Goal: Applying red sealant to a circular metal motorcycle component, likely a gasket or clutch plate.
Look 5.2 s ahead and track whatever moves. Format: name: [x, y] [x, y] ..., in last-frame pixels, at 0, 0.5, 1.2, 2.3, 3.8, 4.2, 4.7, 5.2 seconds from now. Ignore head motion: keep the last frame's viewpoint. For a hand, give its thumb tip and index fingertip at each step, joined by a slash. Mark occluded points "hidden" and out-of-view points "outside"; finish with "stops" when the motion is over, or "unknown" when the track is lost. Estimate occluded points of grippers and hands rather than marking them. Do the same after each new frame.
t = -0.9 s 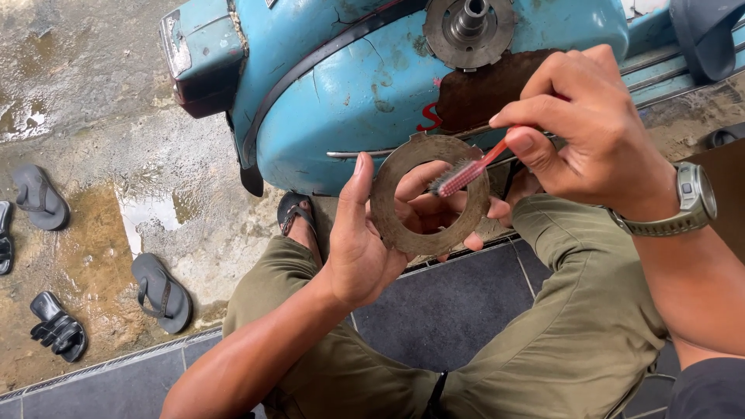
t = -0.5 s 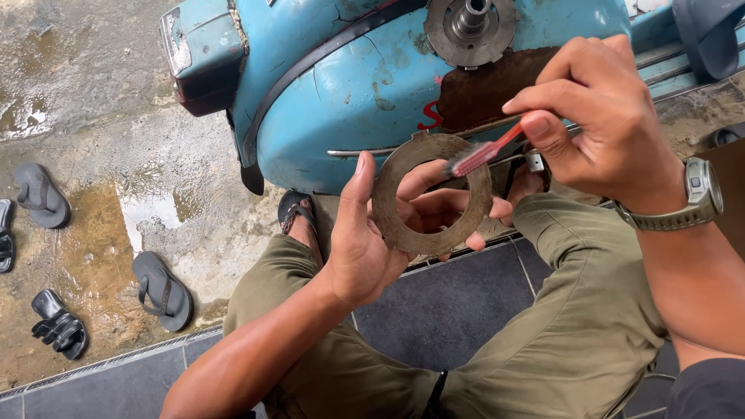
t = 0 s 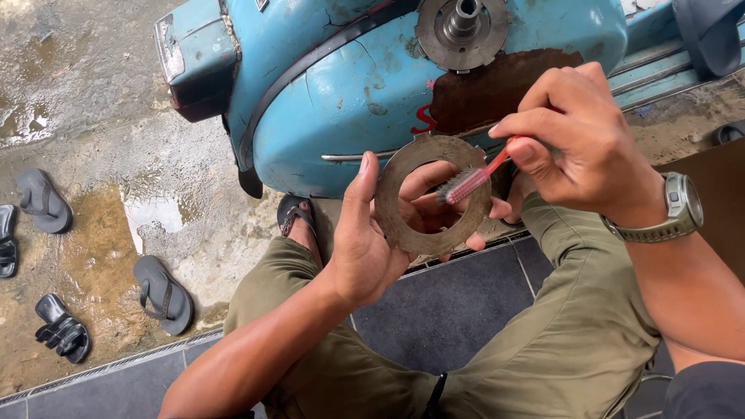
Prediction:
red toothbrush: [489, 170] [503, 146] [495, 160] [494, 166] [492, 171] [501, 158] [490, 170] [499, 157]
left hand: [364, 155]/[468, 160] [377, 157]/[482, 166] [377, 159]/[482, 170] [379, 158]/[483, 170] [379, 157]/[484, 168] [379, 158]/[486, 169] [377, 158]/[479, 172] [378, 157]/[486, 169]
right hand: [504, 142]/[498, 134] [513, 128]/[510, 121] [505, 136]/[504, 128] [505, 142]/[504, 132] [506, 148]/[503, 136] [510, 139]/[507, 130] [504, 145]/[501, 135] [508, 137]/[505, 129]

